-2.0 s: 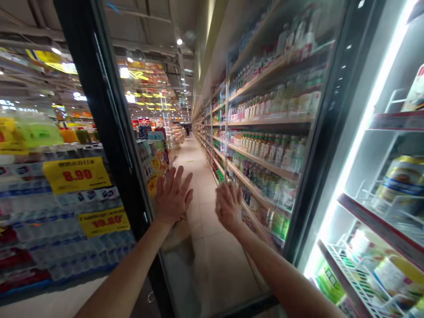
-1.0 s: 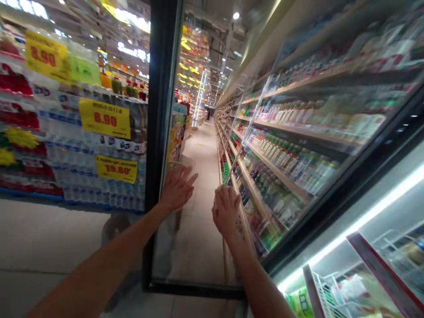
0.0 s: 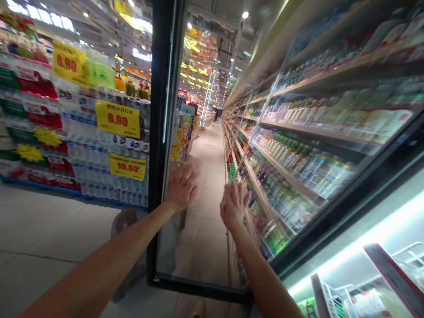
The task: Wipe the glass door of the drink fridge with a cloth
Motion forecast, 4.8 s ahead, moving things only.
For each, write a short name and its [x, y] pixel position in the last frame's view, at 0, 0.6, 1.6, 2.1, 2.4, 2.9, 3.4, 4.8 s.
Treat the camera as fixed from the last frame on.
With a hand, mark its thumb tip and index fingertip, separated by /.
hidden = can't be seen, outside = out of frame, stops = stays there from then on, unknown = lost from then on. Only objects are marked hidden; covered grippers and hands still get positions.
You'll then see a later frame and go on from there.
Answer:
small pale cleaning cloth: [234, 188] [224, 188] [254, 182] [254, 177] [248, 177] [269, 172] [268, 174] [245, 183]
black-framed glass fridge door: [238, 141] [237, 142] [235, 152] [238, 160] [249, 158] [256, 152] [261, 145] [265, 145]
left hand: [195, 186]/[199, 173] [196, 185]/[199, 171] [195, 183]/[200, 167] [196, 180]/[203, 162] [200, 178]/[205, 159] unknown
right hand: [226, 200]/[227, 184] [219, 201]/[214, 189] [244, 189]/[246, 176] [245, 184]/[246, 171] [245, 186]/[241, 175] [258, 182]/[259, 169] [258, 182]/[257, 169] [244, 195]/[237, 185]

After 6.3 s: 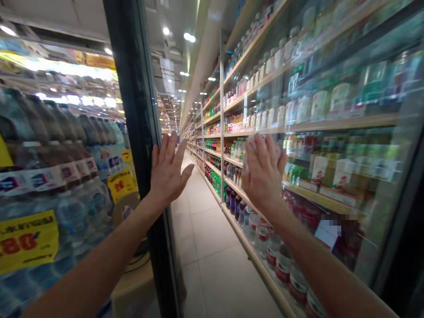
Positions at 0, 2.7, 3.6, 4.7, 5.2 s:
small pale cleaning cloth: [260, 152] [233, 235] [318, 222] [217, 270] [286, 311]
black-framed glass fridge door: [258, 141] [288, 146] [317, 107] [317, 151] [286, 190]
left hand: [190, 169]/[184, 145] [224, 253]/[230, 221] outside outside outside
right hand: [240, 178]/[239, 153] [247, 296]/[250, 264] [272, 278]/[275, 244] [220, 310]/[195, 291] outside/[273, 312]

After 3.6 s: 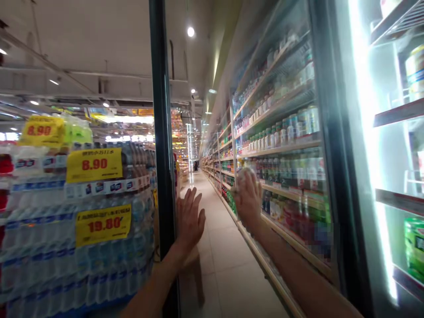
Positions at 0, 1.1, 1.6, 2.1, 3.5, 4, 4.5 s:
small pale cleaning cloth: [245, 179] [217, 203] [248, 228] [273, 220] [274, 215] [309, 220] [300, 213]
black-framed glass fridge door: [245, 146] [253, 160] [245, 176] [245, 174] [245, 171] [241, 169] [240, 171]
left hand: [200, 211]/[201, 195] [193, 227]/[196, 210] [206, 231]/[198, 215] [209, 239]/[205, 223] [218, 249]/[218, 233] stops
right hand: [233, 199]/[231, 184] [218, 217]/[209, 207] [245, 238]/[240, 224] [256, 237]/[256, 220] [267, 227]/[267, 211] [293, 226]/[298, 211] [285, 223]/[293, 207]

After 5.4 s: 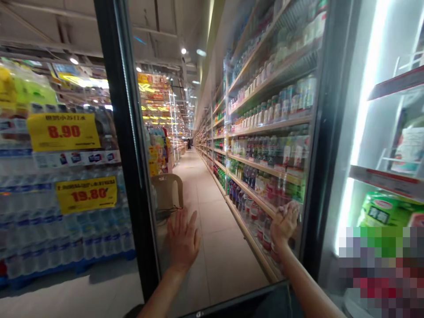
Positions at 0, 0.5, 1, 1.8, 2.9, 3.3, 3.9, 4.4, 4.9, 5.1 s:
small pale cleaning cloth: [289, 212] [258, 184] [207, 187] [222, 174] [282, 168] [264, 162] [216, 177] [258, 170] [260, 172] [227, 195]
left hand: [194, 228]/[195, 213] [193, 219]/[194, 204] [188, 206]/[186, 191] [189, 189]/[187, 173] [201, 184]/[198, 167] [201, 184]/[198, 168] [200, 184]/[198, 168] [201, 185]/[198, 168] [198, 200]/[198, 183] [198, 201]/[197, 185]
right hand: [276, 213]/[287, 200] [243, 198]/[245, 182] [214, 195]/[207, 181] [228, 180]/[224, 166] [266, 173]/[270, 158] [248, 176]/[250, 160] [225, 183]/[215, 170] [249, 180]/[247, 166] [242, 188]/[243, 172] [230, 203]/[223, 190]

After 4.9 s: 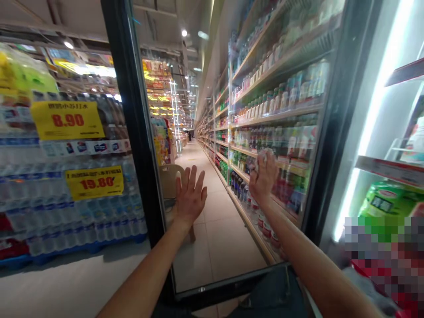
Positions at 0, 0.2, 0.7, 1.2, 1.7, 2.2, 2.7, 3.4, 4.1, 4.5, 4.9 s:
small pale cleaning cloth: [265, 161] [232, 183] [253, 177] [264, 166] [240, 184] [237, 188] [258, 182] [265, 174] [266, 167] [248, 161] [188, 171]
black-framed glass fridge door: [229, 137] [230, 130] [231, 129] [230, 131] [230, 132] [229, 132] [228, 135] [228, 133] [231, 131] [233, 131] [237, 130]
left hand: [204, 187]/[204, 171] [203, 189]/[203, 172] [203, 193]/[203, 178] [203, 196]/[203, 181] [203, 198]/[203, 182] [204, 199]/[204, 183] [204, 199]/[204, 184] [205, 199]/[204, 184] [205, 201]/[204, 185] [201, 203]/[203, 188] [177, 209]/[175, 194]
right hand: [246, 177]/[248, 161] [234, 191]/[227, 178] [244, 188]/[242, 174] [251, 181]/[253, 166] [239, 194]/[235, 180] [241, 195]/[236, 181] [254, 191]/[252, 177] [256, 185]/[256, 172] [251, 181]/[259, 166] [236, 176]/[237, 159] [192, 186]/[179, 175]

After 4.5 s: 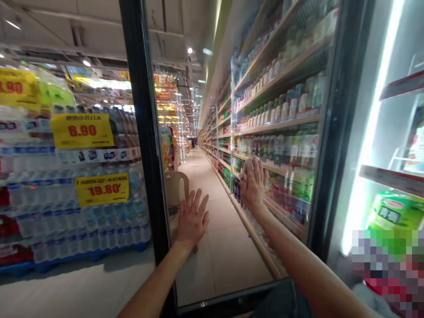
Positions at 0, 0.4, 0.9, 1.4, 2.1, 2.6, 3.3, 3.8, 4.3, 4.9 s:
small pale cleaning cloth: [251, 170] [193, 179] [204, 151] [273, 157] [296, 169] [270, 181] [275, 180] [259, 192] [242, 214] [267, 207]
black-framed glass fridge door: [237, 141] [241, 141] [240, 136] [236, 139] [233, 138] [231, 142] [230, 147] [231, 142] [232, 145] [231, 146]
left hand: [206, 211]/[208, 196] [183, 217]/[182, 202] [186, 211]/[185, 195] [209, 182]/[209, 166] [211, 180]/[210, 164] [214, 199]/[214, 183] [214, 204]/[215, 189] [213, 216]/[212, 201] [213, 218]/[212, 203] [214, 220]/[213, 204]
right hand: [240, 184]/[241, 168] [197, 194]/[185, 183] [200, 177]/[191, 163] [260, 168]/[262, 153] [280, 172]/[285, 158] [258, 193]/[258, 178] [259, 191]/[262, 176] [249, 207]/[247, 192] [247, 221]/[241, 208] [258, 217]/[258, 202]

